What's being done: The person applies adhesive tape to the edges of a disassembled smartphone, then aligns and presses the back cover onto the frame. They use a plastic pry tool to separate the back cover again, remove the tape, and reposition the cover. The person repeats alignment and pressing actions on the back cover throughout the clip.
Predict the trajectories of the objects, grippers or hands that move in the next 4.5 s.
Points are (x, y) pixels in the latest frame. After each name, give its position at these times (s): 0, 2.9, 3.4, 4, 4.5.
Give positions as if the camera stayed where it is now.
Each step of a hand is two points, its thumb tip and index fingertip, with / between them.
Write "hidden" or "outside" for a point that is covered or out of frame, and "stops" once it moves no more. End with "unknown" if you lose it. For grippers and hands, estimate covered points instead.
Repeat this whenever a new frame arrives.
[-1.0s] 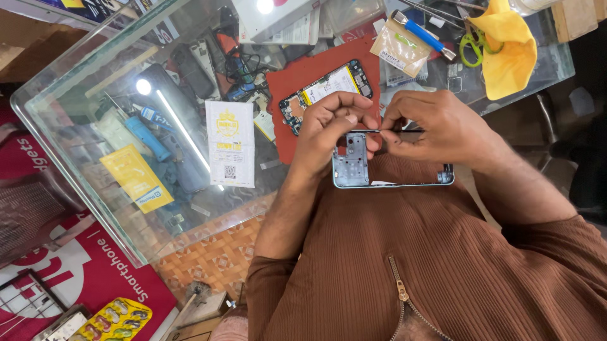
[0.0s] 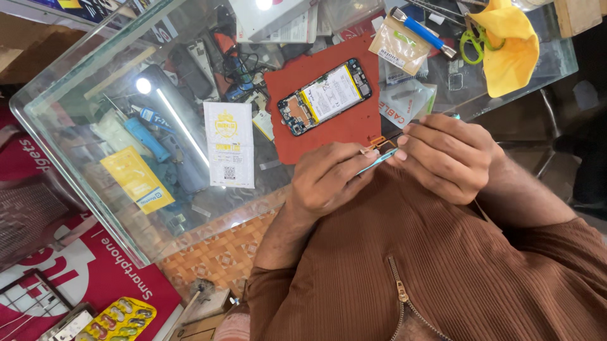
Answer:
teal-edged phone back frame: (391, 150) (416, 137) (412, 131) stops
white tape roll: hidden hidden (492, 132) (470, 113) (480, 112)
left hand: (378, 157)/(374, 147) (360, 144)/(357, 131) (497, 155)/(491, 119) (480, 127)/(455, 128) (464, 106)/(445, 93)
right hand: (399, 149)/(403, 141) outside (501, 135)/(491, 118) (486, 121)/(483, 93) (500, 105)/(484, 113)

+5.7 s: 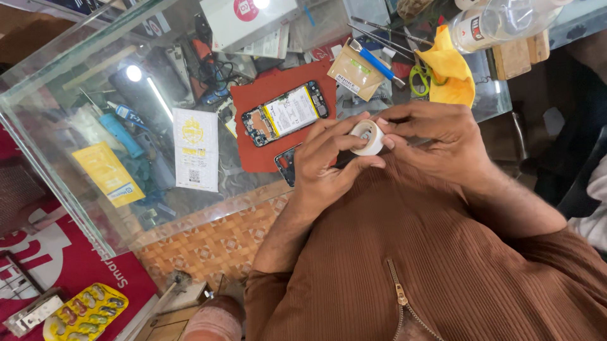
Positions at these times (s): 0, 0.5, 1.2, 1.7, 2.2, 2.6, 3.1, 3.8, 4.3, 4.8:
white tape roll: (366, 137) (361, 145) (365, 161) (370, 165) (367, 163) (368, 152) (369, 149) stops
yellow cloth: (450, 70) (450, 70) (450, 70) (450, 70) (450, 70) (450, 70) (450, 70) (450, 70) (450, 70) (386, 75)
left hand: (381, 162)/(361, 140) (375, 169)/(354, 146) (373, 186)/(357, 156) (372, 176)/(363, 165) (377, 175)/(364, 162) (364, 159)/(373, 143) (361, 156)/(375, 135) (364, 155)/(377, 132) stops
right hand: (386, 140)/(379, 124) (383, 136)/(381, 124) (382, 145)/(393, 136) (390, 146)/(399, 140) (380, 157)/(385, 151) (397, 124)/(409, 130) (377, 130)/(420, 116) (380, 132)/(417, 106) (377, 67)/(389, 63) (387, 64)/(395, 56)

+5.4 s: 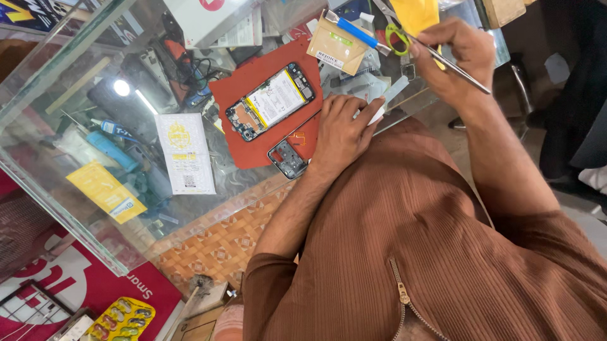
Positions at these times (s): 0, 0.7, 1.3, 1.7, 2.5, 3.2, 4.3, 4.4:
white tape roll: (377, 114) (374, 116) (372, 117) (372, 119) (369, 121) (368, 122) (352, 109) (339, 112)
thin metal scalpel: (448, 63) (410, 127) (413, 127) (412, 128) (410, 129) (414, 131) (423, 109) (428, 100)
left hand: (378, 121)/(383, 98) (374, 122)/(381, 98) (380, 123)/(379, 99) (376, 123)/(377, 102) (375, 123)/(374, 103) (374, 124)/(373, 105) (353, 121)/(344, 101) (343, 118)/(334, 105)
right hand: (414, 52)/(424, 46) (389, 113)/(400, 108) (390, 114)/(401, 110) (388, 115)/(398, 110) (386, 114)/(398, 111) (388, 116)/(401, 113) (406, 88)/(413, 84) (419, 81)/(423, 74)

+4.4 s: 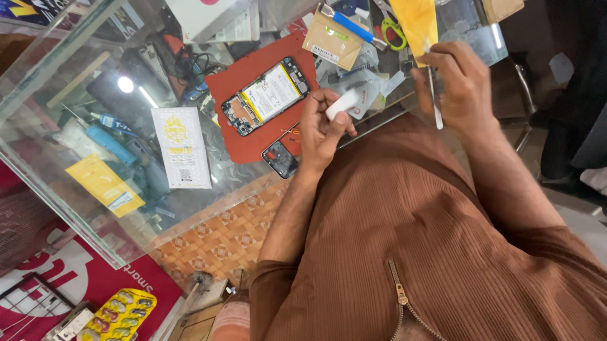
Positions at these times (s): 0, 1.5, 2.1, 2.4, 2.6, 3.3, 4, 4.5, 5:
white tape roll: (341, 104) (341, 125) (337, 117) (334, 119) (332, 119) (328, 114) (310, 115) (298, 126) (277, 134)
thin metal scalpel: (433, 90) (457, 38) stops
left hand: (346, 110)/(337, 97) (333, 119)/(343, 102) (327, 114)/(336, 107) (329, 116)/(335, 106) (328, 115)/(334, 105) (327, 119)/(331, 106) (315, 117)/(316, 106) (305, 125)/(307, 117) (286, 133)/(292, 123)
right hand: (424, 72)/(429, 64) (358, 109)/(360, 103) (358, 101)/(364, 103) (354, 103)/(359, 103) (357, 106)/(353, 106) (350, 116)/(350, 108) (332, 119)/(333, 110) (325, 119)/(329, 116) (306, 130)/(300, 118)

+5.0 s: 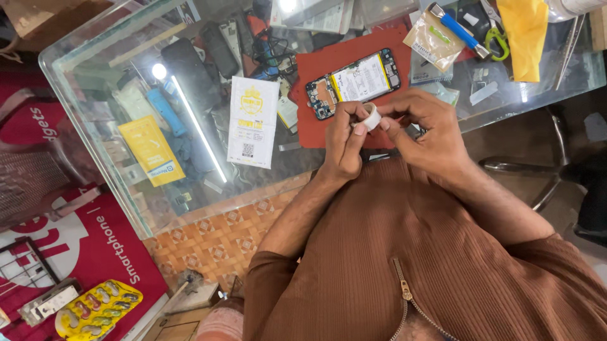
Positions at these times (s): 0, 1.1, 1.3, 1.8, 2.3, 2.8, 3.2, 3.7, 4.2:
teal-edged phone back frame: (376, 142) (376, 142) (376, 142) (376, 142) (380, 135) (378, 134) (343, 145) (351, 108) (369, 139)
white tape roll: (369, 117) (363, 109) (360, 113) (369, 115) (488, 15) stops
left hand: (360, 124)/(365, 117) (360, 118)/(364, 110) (369, 116)/(363, 111) (360, 111)/(365, 107) (350, 128)/(342, 123) (349, 133)/(350, 129) (306, 132)/(308, 131) (305, 117)/(307, 111) (355, 118)/(356, 115)
right hand: (384, 123)/(381, 110) (377, 115)/(381, 109) (376, 112)/(385, 111) (374, 133)/(375, 109) (485, 45)/(490, 32) (488, 72)/(488, 70) (389, 140)/(387, 130) (381, 148)/(386, 140) (389, 123)/(393, 115)

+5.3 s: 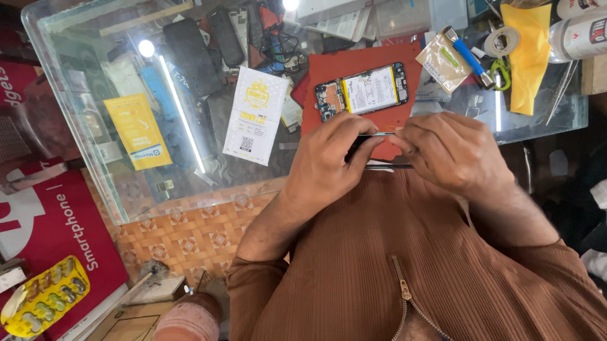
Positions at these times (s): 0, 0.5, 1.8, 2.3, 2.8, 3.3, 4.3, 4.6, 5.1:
teal-edged phone back frame: (387, 150) (391, 158) (392, 158) (392, 148) (399, 144) (403, 144) (403, 142) (403, 143) (409, 146)
cut strip of white tape: hidden hidden (479, 126) (488, 135) (401, 159) (463, 148) (396, 169) (404, 166) (403, 168)
left hand: (376, 140)/(370, 131) (375, 149)/(366, 142) (363, 149)/(356, 145) (368, 153)/(365, 153) (376, 160)/(381, 149) (377, 161)/(376, 164) (385, 164)/(386, 161) (383, 168)/(385, 162) (384, 164)/(381, 166)
right hand: (396, 138)/(411, 134) (414, 146)/(425, 137) (494, 124)/(499, 119) (489, 139)/(495, 143) (410, 160)/(416, 158) (480, 149)/(482, 153) (403, 167)/(422, 163) (402, 168)/(431, 154) (422, 168)/(467, 105)

